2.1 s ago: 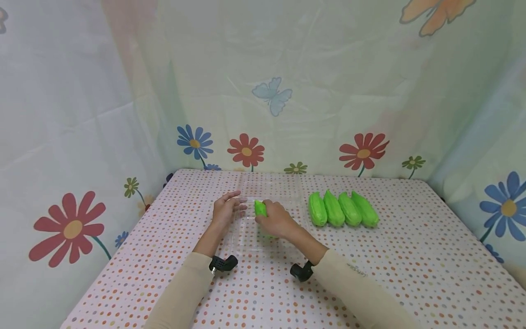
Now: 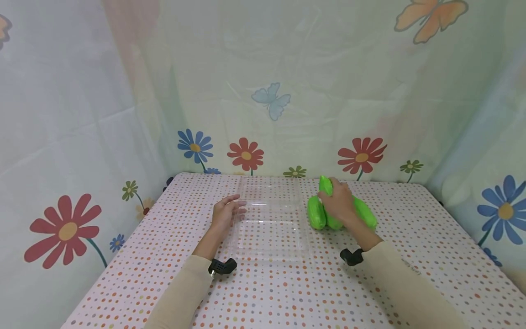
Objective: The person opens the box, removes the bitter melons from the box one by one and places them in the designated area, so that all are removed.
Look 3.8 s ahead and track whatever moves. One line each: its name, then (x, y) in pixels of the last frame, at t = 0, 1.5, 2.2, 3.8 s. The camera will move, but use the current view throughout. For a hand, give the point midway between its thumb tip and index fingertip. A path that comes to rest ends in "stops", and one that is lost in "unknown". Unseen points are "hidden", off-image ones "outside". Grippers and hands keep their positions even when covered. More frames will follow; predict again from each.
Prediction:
green bitter melon: (328, 190) (370, 186) (373, 194) (375, 205)
right hand: (338, 185) (377, 184) (385, 190) (386, 198)

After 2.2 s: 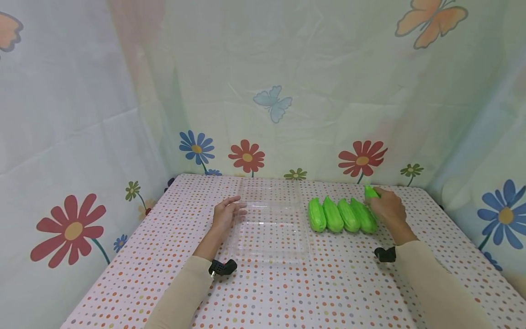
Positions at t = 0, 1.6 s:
green bitter melon: (373, 196) (375, 208)

